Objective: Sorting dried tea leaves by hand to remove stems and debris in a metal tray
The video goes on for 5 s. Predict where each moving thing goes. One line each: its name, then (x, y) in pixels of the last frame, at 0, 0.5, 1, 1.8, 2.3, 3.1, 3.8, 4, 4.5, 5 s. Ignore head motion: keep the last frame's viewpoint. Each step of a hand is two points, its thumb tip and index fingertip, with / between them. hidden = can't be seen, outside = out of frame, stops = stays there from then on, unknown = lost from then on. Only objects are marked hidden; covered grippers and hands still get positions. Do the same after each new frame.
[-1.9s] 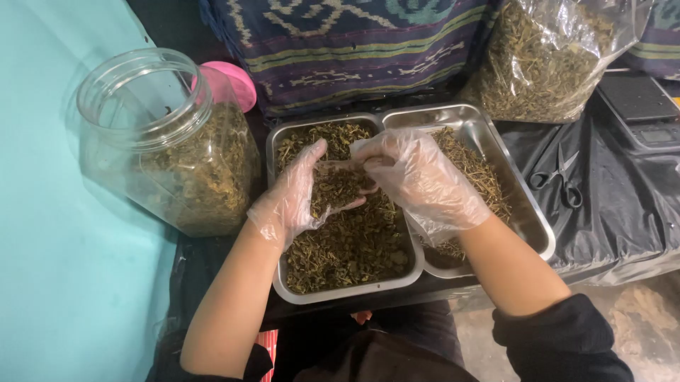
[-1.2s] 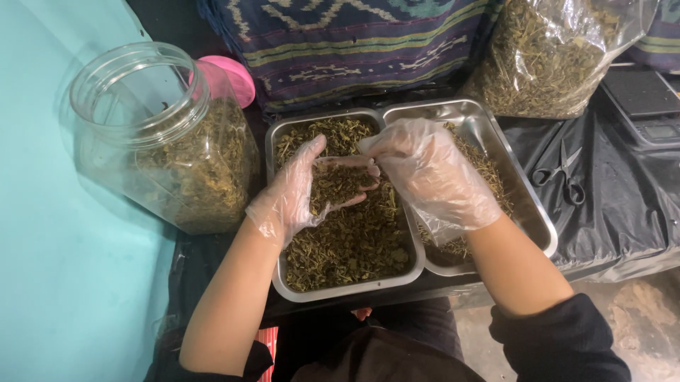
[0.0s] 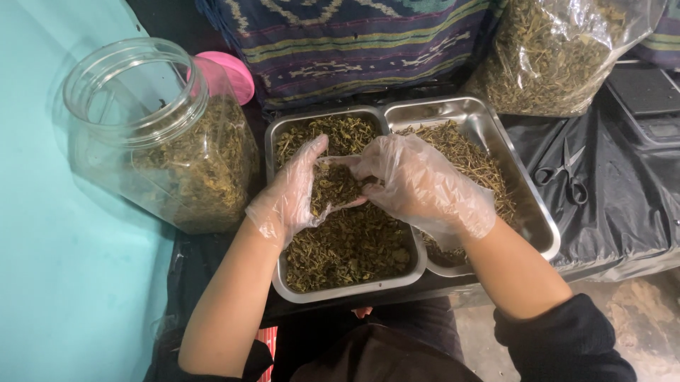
handful of dried tea leaves: (336, 185) (335, 185) (335, 184) (335, 185) (335, 186) (326, 176) (319, 170) (322, 171) (325, 175) (321, 169)
left hand: (351, 117)/(355, 142) (332, 129)/(366, 152) (349, 114)/(345, 142) (351, 120)/(346, 141) (327, 134)/(330, 152) (319, 135)/(353, 143) (307, 135)/(341, 138) (313, 134)/(350, 141) (318, 136)/(358, 147) (319, 137)/(357, 145)
right hand: (360, 182)/(356, 168) (365, 183)/(361, 179) (360, 183)/(355, 172) (364, 172)/(359, 174) (375, 169)/(362, 173) (383, 193)/(392, 207) (378, 174)/(369, 174) (371, 171)/(365, 170) (391, 153)/(398, 152) (330, 200)/(324, 191)

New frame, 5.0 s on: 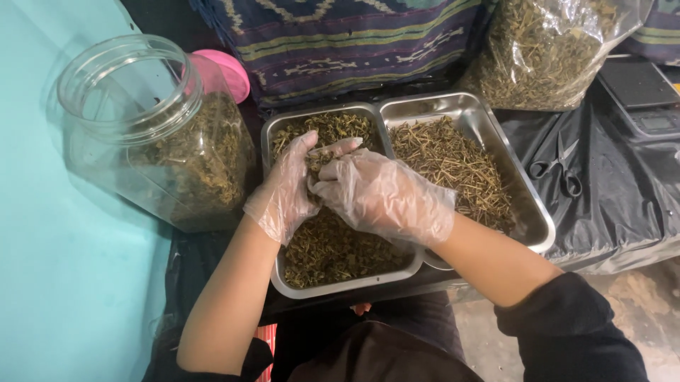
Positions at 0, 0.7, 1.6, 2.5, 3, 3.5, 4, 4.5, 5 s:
handful of dried tea leaves: (317, 166) (327, 174) (322, 169) (361, 165) (366, 162) (356, 177) (351, 217) stops
left hand: (314, 133)/(352, 141) (321, 134)/(362, 148) (305, 134)/(342, 138) (324, 97)/(394, 125) (373, 143)/(387, 109) (318, 175)/(349, 163) (329, 193)/(348, 190) (336, 196)/(359, 190) (334, 200)/(362, 185)
right hand: (326, 196)/(320, 187) (378, 147)/(376, 127) (347, 203)/(344, 197) (342, 193)/(335, 172) (340, 183)/(329, 164) (361, 196)/(324, 179) (373, 195)/(351, 187) (385, 213)/(384, 199) (375, 220)/(372, 212)

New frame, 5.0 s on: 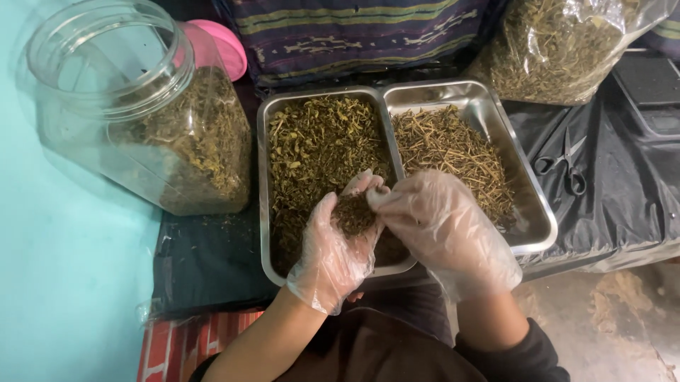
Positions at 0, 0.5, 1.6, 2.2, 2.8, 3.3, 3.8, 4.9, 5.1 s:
handful of dried tea leaves: (355, 212) (357, 213) (357, 216) (359, 215) (360, 214) (360, 214) (351, 214) (165, 80) (102, 35)
right hand: (378, 214)/(375, 205) (384, 197)/(385, 192) (375, 220)/(372, 203) (398, 217)/(385, 192) (438, 178)/(410, 172) (384, 216)/(395, 197) (384, 210)/(380, 200) (372, 237)/(362, 217) (370, 238)/(362, 219)

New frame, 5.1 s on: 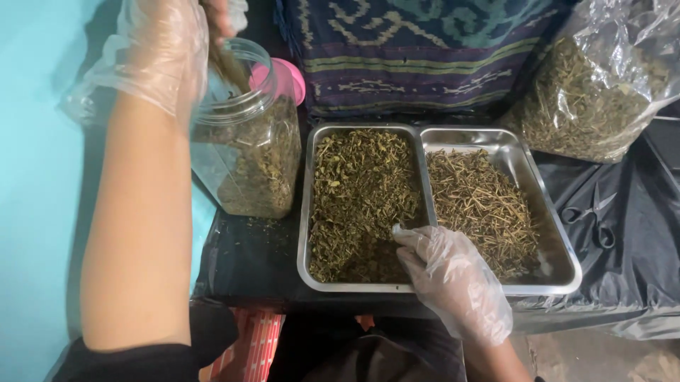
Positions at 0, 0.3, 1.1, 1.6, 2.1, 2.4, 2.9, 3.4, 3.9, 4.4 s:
handful of dried tea leaves with stems: hidden hidden hidden hidden (382, 185) (367, 183) (384, 226) (382, 231) stops
left hand: outside (221, 14)/(236, 12) (391, 140)/(376, 151) (383, 222)/(402, 195) (386, 193)/(394, 183) (373, 165)/(375, 156) (374, 205)/(388, 196) (375, 208)/(392, 211) (375, 206)/(392, 213) (371, 209)/(395, 204)
right hand: (399, 250)/(394, 233) (401, 251)/(394, 236) (418, 243)/(410, 220) (415, 245)/(413, 218) (415, 244)/(413, 223) (414, 243)/(413, 224) (417, 241)/(410, 223) (405, 220)/(399, 208) (405, 207)/(402, 206) (401, 237)/(404, 235)

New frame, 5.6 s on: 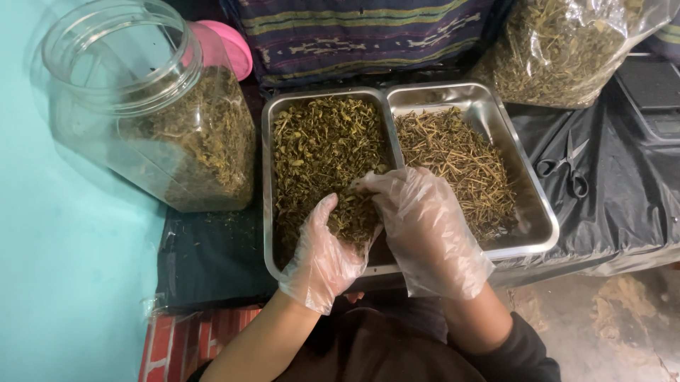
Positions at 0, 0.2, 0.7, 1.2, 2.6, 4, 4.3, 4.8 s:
left hand: (338, 183)/(362, 196) (339, 181)/(362, 192) (338, 202)/(364, 192) (338, 191)/(360, 186) (334, 195)/(365, 178) (338, 191)/(365, 181) (334, 200)/(360, 188) (335, 194)/(363, 179)
right hand: (364, 186)/(365, 181) (364, 193)/(362, 185) (387, 196)/(378, 183) (424, 174)/(419, 172) (360, 224)/(351, 208) (394, 212)/(402, 192) (373, 219)/(375, 205) (375, 212)/(381, 205)

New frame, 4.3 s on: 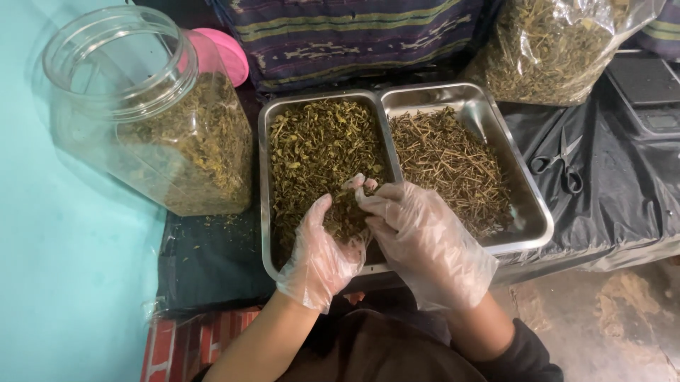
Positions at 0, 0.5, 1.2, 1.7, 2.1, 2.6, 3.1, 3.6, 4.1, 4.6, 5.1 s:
right hand: (367, 217)/(369, 203) (370, 210)/(375, 202) (373, 204)/(380, 184) (382, 193)/(385, 186) (403, 189)/(392, 178) (387, 193)/(393, 173) (391, 196)/(384, 187) (395, 201)/(401, 185) (391, 201)/(387, 187) (387, 205)/(390, 190) (368, 213)/(364, 207)

